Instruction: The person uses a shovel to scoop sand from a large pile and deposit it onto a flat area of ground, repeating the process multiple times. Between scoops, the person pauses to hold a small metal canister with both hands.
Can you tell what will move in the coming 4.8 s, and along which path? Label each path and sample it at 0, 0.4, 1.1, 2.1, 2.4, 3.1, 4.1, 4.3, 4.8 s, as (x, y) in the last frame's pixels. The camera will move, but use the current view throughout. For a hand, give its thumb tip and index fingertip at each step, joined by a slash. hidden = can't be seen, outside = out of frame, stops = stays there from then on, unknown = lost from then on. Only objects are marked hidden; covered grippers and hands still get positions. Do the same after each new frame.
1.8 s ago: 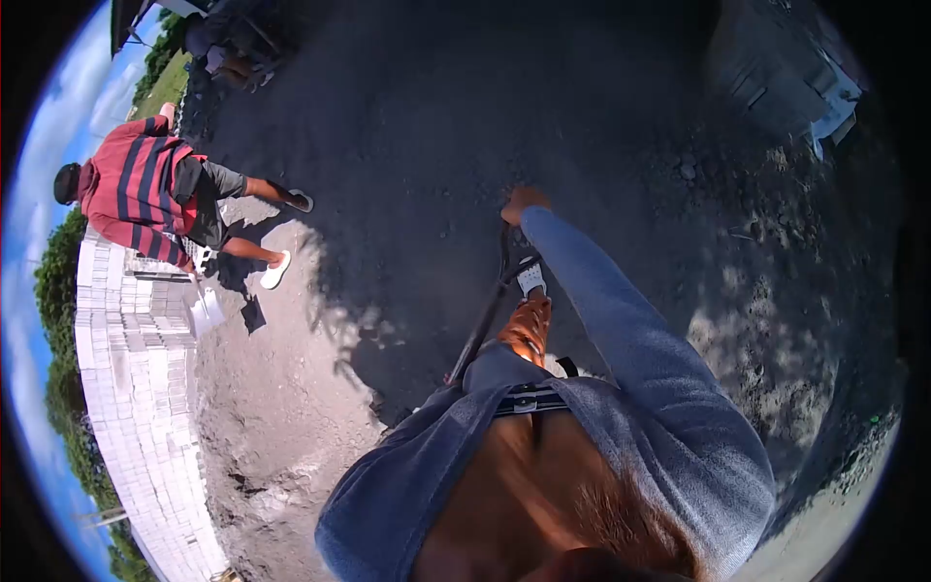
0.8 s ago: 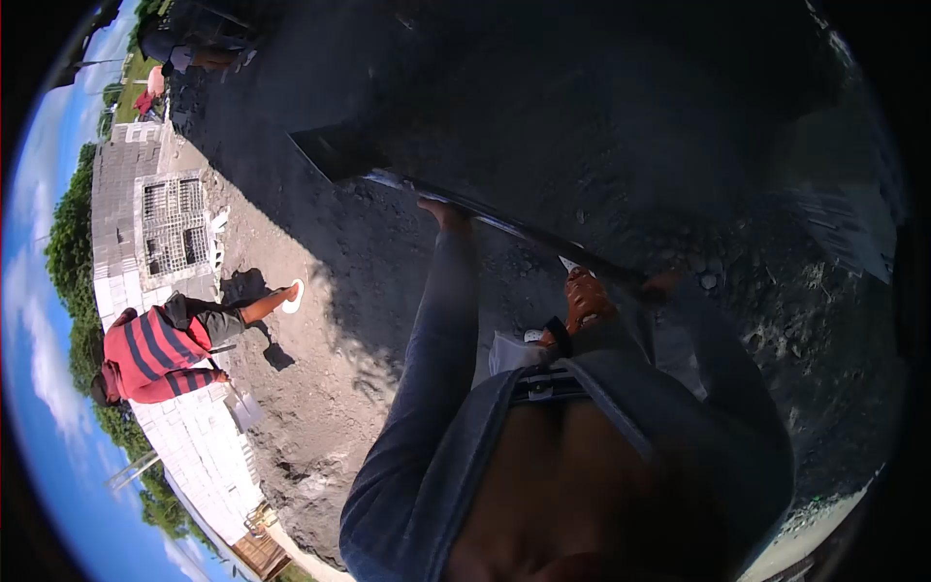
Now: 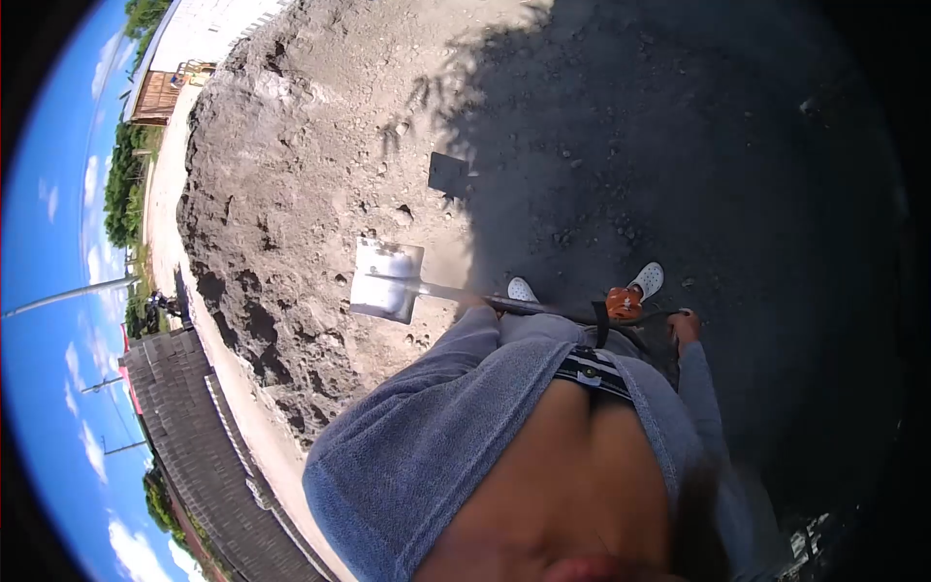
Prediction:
metal shovel with D-handle: (492, 303) (382, 310) (254, 224) (237, 201) (254, 200) (286, 208) (302, 223) (326, 227) (448, 212)
left hand: (465, 283)/(483, 283) (372, 316)/(393, 303) (255, 235)/(272, 224) (239, 196)/(246, 196) (256, 199)/(262, 196) (287, 217)/(297, 209) (297, 199)/(312, 209) (315, 188)/(329, 201) (458, 167)/(464, 185)
right hand: (669, 319)/(670, 319) (469, 274)/(477, 277) (271, 211)/(273, 211) (248, 195)/(249, 197) (269, 187)/(270, 189) (286, 198)/(286, 198) (335, 260)/(344, 263) (362, 273)/(373, 275) (533, 310)/(546, 316)

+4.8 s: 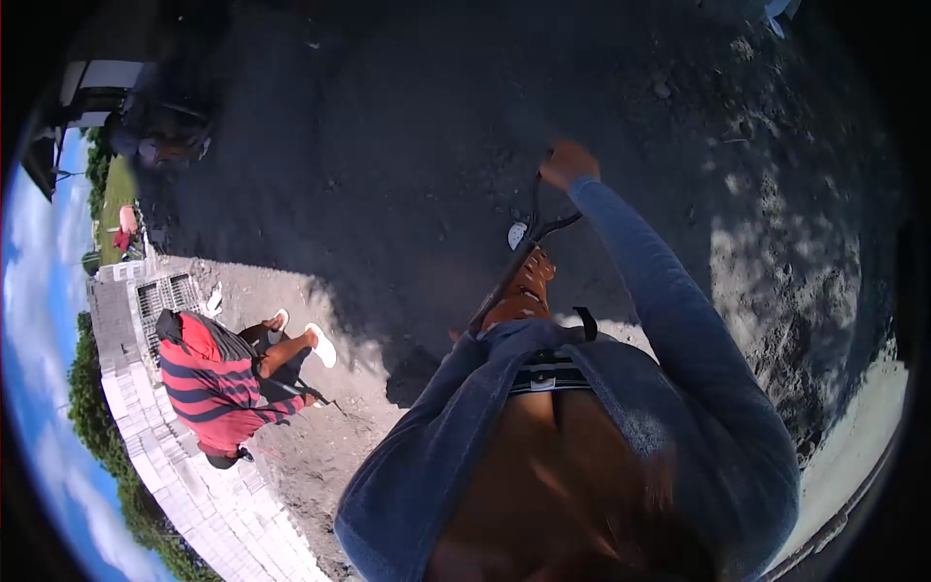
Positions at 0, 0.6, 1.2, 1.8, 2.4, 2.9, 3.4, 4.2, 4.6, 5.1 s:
metal shovel with D-handle: (487, 306) (461, 93) (397, 47) (449, 200) (502, 418) (478, 547) (507, 575) outside (506, 581) outside
left hand: (451, 317)/(471, 312) (430, 114)/(455, 118) (360, 51)/(387, 51) (461, 265)/(463, 238) (538, 452)/(529, 424) (485, 547)/(477, 532) (502, 575)/(505, 568) outside (516, 581)/(516, 576) (505, 581)/(503, 578)
right hand: (546, 160)/(552, 152) (584, 21)/(584, 19) (555, 17)/(561, 19) (424, 42)/(428, 40) (396, 342)/(397, 333) (463, 524)/(465, 523) (488, 564)/(494, 565) outside (496, 570)/(501, 565) (491, 579)/(495, 577)

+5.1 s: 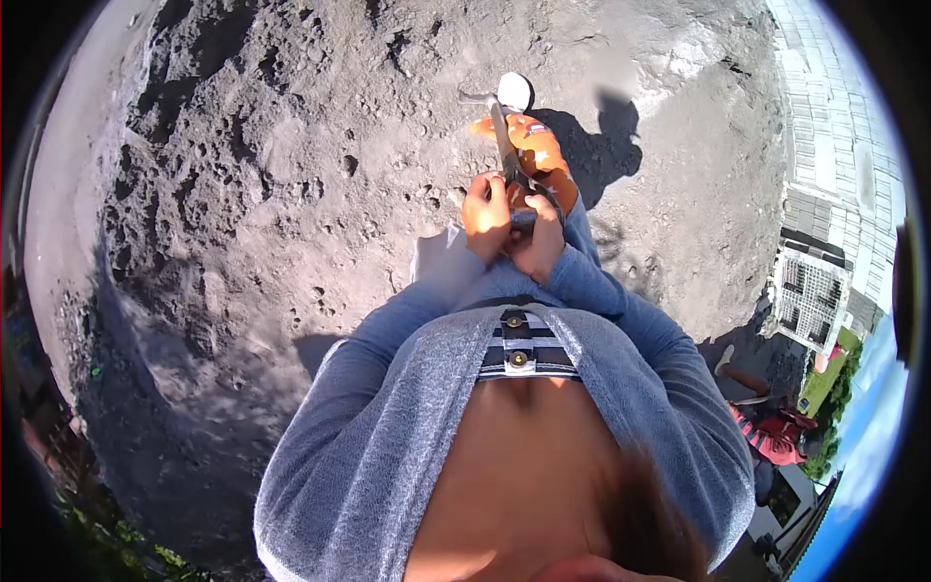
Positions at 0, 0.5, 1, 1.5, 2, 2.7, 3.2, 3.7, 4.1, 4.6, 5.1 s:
metal shovel with D-handle: (505, 145) (489, 179) (473, 188) (482, 189) (517, 292) (606, 486) (607, 501) (538, 437) (517, 424) (356, 259) (303, 148)
left hand: (496, 178)/(501, 178) (456, 263)/(454, 248) (419, 319)/(440, 303) (423, 329)/(440, 321) (372, 389)/(394, 391) (560, 453)/(557, 462) (584, 491)/(574, 486) (392, 449)/(412, 448) (353, 437)/(375, 441) (287, 429)/(303, 423) (211, 290)/(230, 278)
right hand: (529, 199)/(520, 202) (499, 276)/(484, 294) (488, 180)/(487, 193) (473, 163)/(478, 168) (526, 264)/(527, 271) (623, 487)/(620, 487) (628, 497)/(626, 497) (571, 408)/(569, 412) (576, 404)/(569, 409) (356, 213)/(362, 217) (308, 140)/(312, 141)

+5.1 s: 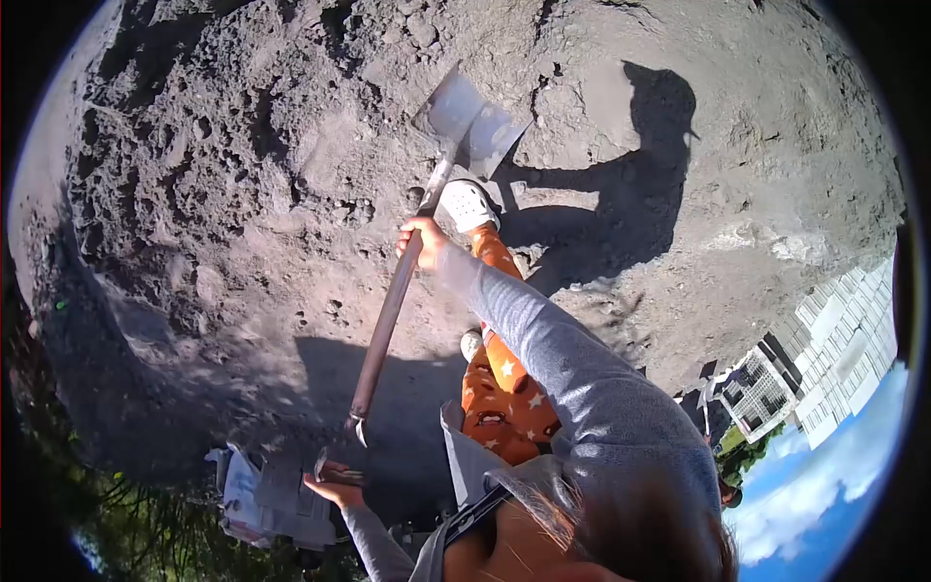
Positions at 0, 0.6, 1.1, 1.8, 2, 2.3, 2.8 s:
metal shovel with D-handle: (404, 269) (445, 294) (467, 463) (527, 513) (530, 535) (542, 553) (527, 509)
left hand: (304, 480)/(332, 476) (325, 438)/(352, 432) (314, 509)/(338, 511) (497, 523)/(491, 518) (534, 542)/(528, 530) (543, 551)/(534, 544) (501, 566)/(497, 557)
right hand: (403, 233)/(409, 236) (469, 216)/(473, 219) (516, 405)/(517, 409) (541, 498)/(538, 498) (536, 527)/(534, 526) (550, 550)/(548, 550) (536, 483)/(534, 483)

